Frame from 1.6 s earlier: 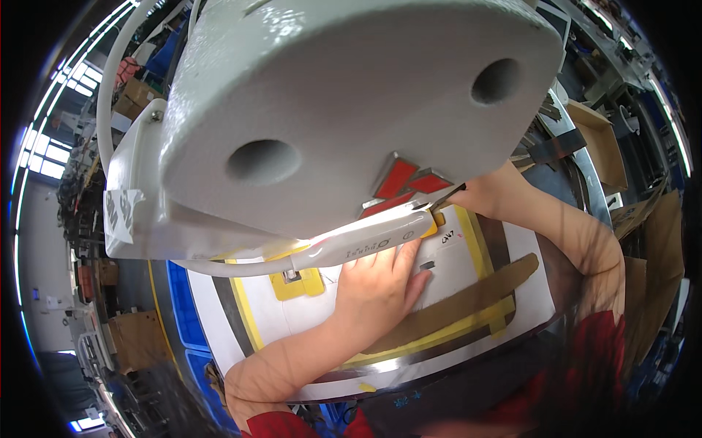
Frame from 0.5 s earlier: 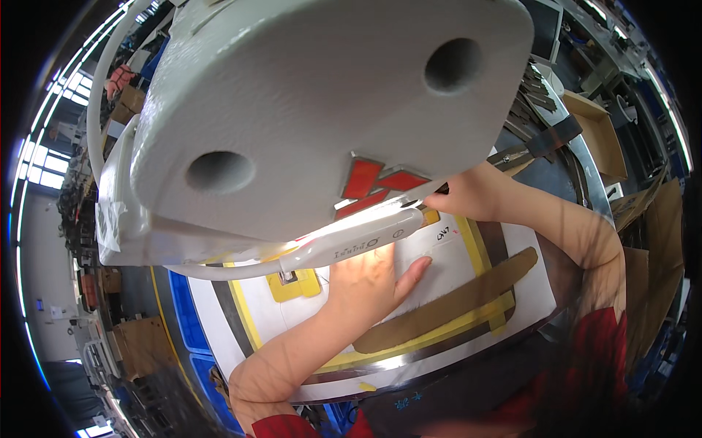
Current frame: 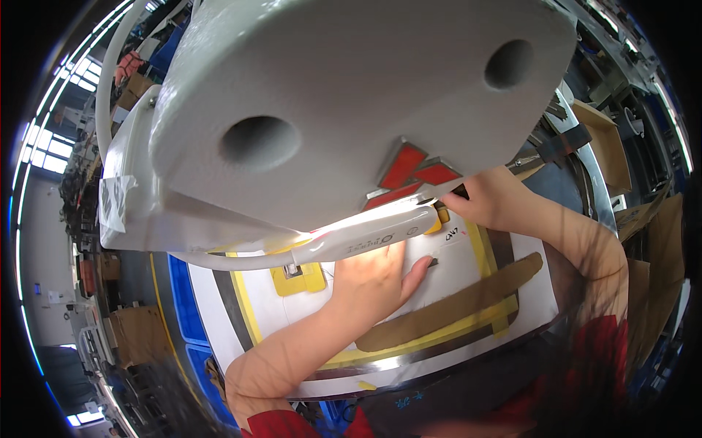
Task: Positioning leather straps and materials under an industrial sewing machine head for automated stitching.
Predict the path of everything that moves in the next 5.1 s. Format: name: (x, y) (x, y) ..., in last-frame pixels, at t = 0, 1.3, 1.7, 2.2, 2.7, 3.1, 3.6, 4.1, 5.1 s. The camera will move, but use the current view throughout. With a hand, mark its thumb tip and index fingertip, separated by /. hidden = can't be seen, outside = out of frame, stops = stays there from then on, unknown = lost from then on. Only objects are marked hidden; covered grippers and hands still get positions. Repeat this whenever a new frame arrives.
brown and black strap assembly with tan backing: (524, 163) (438, 196) (418, 261) (398, 256) (420, 276) (420, 272) (420, 275) (419, 274) (415, 265)
left hand: (424, 260)/(404, 219) (553, 181)/(555, 163) (371, 333)/(370, 317) (233, 343)/(215, 338) (384, 242)/(375, 229) (377, 231)/(362, 210) (398, 260)/(401, 229) (402, 257)/(395, 221) (396, 252)/(384, 223)
right hand: (446, 193)/(445, 180) (447, 211)/(431, 199) (443, 215)/(434, 204) (444, 216)/(435, 202) (443, 220)/(432, 202) (438, 237)/(423, 211) (427, 244)/(416, 213) (430, 240)/(414, 214) (429, 228)/(415, 202)

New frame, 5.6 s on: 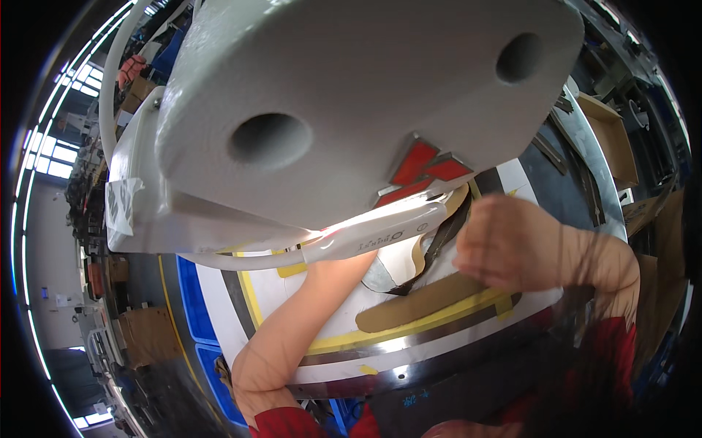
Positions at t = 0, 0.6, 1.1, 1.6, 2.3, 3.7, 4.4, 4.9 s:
brown and black strap assembly with tan backing: (428, 250) (327, 331) (268, 378) (268, 378) hidden hidden hidden hidden
bunch of black and gray straps: hidden (217, 309) (217, 309) (261, 275) (171, 326) (270, 283) stops
tan rounded leather strip: (441, 295) (441, 295) (441, 295) (441, 295) (441, 295) (472, 271) (464, 205) (502, 219)
left hand: (376, 226)/(369, 210) (277, 389)/(263, 396) (231, 343)/(224, 340) (298, 264)/(282, 264) (182, 335)/(175, 334) (454, 294)/(449, 280) (439, 269)/(447, 230) (434, 270)/(428, 221)
right hand: (473, 273)/(467, 262) (484, 292)/(484, 292) (487, 274)/(486, 277) (498, 274)/(494, 275) (480, 285)/(477, 288) (494, 259)/(491, 255) (452, 220)/(466, 214) (441, 193)/(445, 180)

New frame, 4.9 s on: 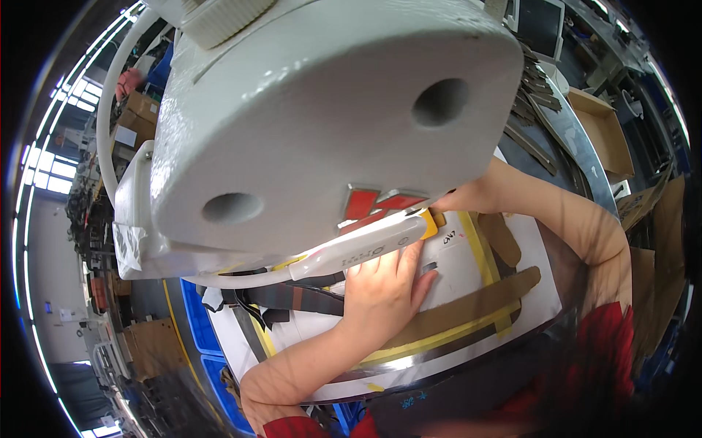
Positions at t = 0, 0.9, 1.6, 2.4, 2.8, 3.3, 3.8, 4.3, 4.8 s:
tan rounded leather strip: (491, 224) (456, 191) (473, 190) (501, 176) stops
dark brown strip with pale center line: hidden hidden hidden (546, 230) (544, 227) (542, 209) (539, 192) (529, 191) (526, 192)
left hand: (426, 278)/(417, 231) (426, 265)/(405, 226) (437, 275)/(433, 236) (432, 264)/(433, 233) (417, 265)/(428, 243) (407, 254)/(406, 227) (408, 254)/(404, 233) (406, 256)/(404, 233) (379, 278)/(384, 256)
right hand: (429, 202)/(433, 188) (492, 178)/(511, 162) (440, 28)/(440, 25) (445, 260)/(453, 258) (453, 269)/(451, 258) (443, 212)/(437, 200) (447, 210)/(443, 203) (446, 238)/(436, 218) (440, 242)/(449, 231)

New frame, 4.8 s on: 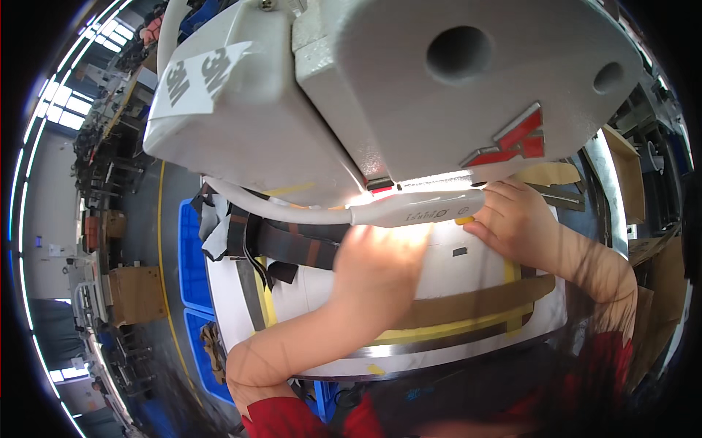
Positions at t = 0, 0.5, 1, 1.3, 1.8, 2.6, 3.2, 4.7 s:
tan rounded leather strip: (540, 174) (540, 174) (540, 174) (540, 174) (540, 174) (540, 174) (540, 174) (558, 180)
black strap with brown band: (311, 251) (329, 244) (307, 294) (351, 292) (353, 286) hidden hidden (361, 290)
left hand: (403, 253)/(413, 232) (326, 248)/(322, 236) (406, 280)/(416, 272) (406, 208)/(396, 189) (394, 218)/(386, 203) (431, 243)/(431, 212) (427, 244)/(427, 212) (406, 214)/(398, 201)
right hand: (469, 230)/(481, 221) (468, 226)/(460, 203) (462, 227)/(460, 205) (464, 229)/(462, 209) (458, 231)/(446, 198) (466, 233)/(460, 204) (466, 232)/(462, 205) (480, 196)/(480, 176)

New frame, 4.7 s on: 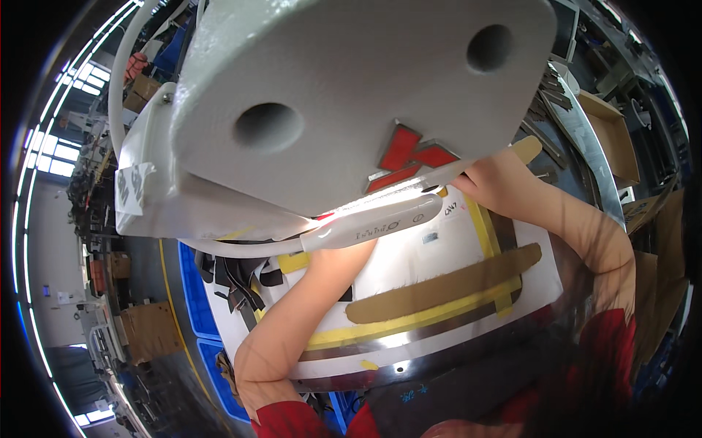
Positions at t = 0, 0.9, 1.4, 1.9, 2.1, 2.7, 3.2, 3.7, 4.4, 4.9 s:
tan rounded leather strip: (522, 152) (462, 213) (507, 233) (573, 266) (564, 263) (477, 217) (451, 228) (436, 225) (445, 178) (513, 144)
dark brown strip with pale center line: (545, 175) (456, 226) (480, 246) (517, 281) (510, 279) (472, 196) (466, 205) (460, 212) (460, 172) (452, 183)
black strap with brown band: (347, 293) (392, 251) (521, 226) (536, 126) (534, 125) (566, 124) (560, 140) (552, 135) (557, 129) (558, 121)
left hand: (379, 215)/(371, 204) (414, 252)/(409, 243) (474, 349)/(501, 355) (496, 227)/(492, 218) (493, 220)/(491, 216) (422, 245)/(411, 228) (426, 240)/(417, 232) (424, 245)/(425, 212) (426, 246)/(416, 194) (427, 242)/(410, 207)
right hand: (447, 185)/(444, 165) (472, 238)/(448, 199) (542, 285)/(501, 285) (550, 193)/(486, 168) (531, 178)/(481, 167) (557, 149)/(570, 159) (456, 226)/(446, 208) (463, 221)/(457, 203) (447, 168)/(451, 145) (451, 197)/(450, 180)

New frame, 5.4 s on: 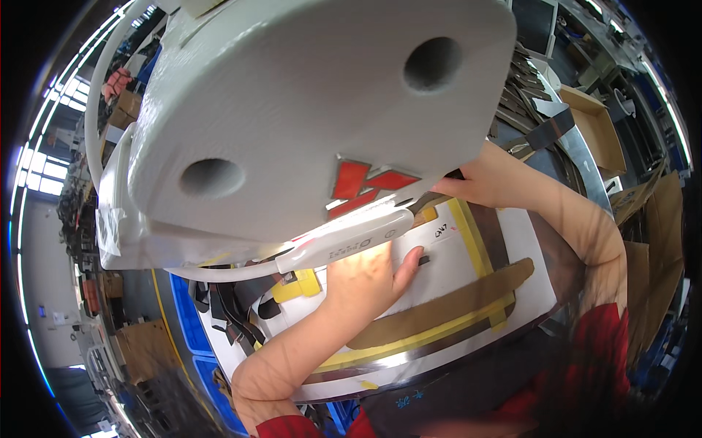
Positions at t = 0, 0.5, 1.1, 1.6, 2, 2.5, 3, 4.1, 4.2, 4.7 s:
tan rounded leather strip: (430, 204) (425, 214) (511, 164) (510, 165) (511, 166) (429, 194) (419, 249) (415, 272) (414, 273) (411, 280)
dark brown strip with pale center line: (450, 178) (442, 184) (448, 191) (480, 171) (504, 157) (430, 191) (412, 268) (376, 307) (377, 307) (379, 314)
black strap with brown band: (550, 130) (549, 132) (544, 131) (549, 134) (550, 131) (561, 129) (434, 327) (357, 282) (357, 282) (369, 313)
left hand: (417, 256)/(393, 206) (417, 256)/(393, 208) (410, 257)/(395, 217) (411, 255)/(394, 223) (434, 267)/(435, 241) (543, 151)/(536, 142) (365, 345)/(364, 336) (364, 236)/(353, 217) (364, 237)/(354, 219) (383, 251)/(387, 224)
right hand: (436, 185)/(440, 181) (423, 186)/(428, 181) (433, 192)/(433, 179) (432, 232)/(421, 202) (430, 229)/(416, 201) (433, 211)/(414, 195) (432, 211)/(421, 195) (426, 227)/(413, 207) (426, 231)/(411, 209) (419, 241)/(401, 211)

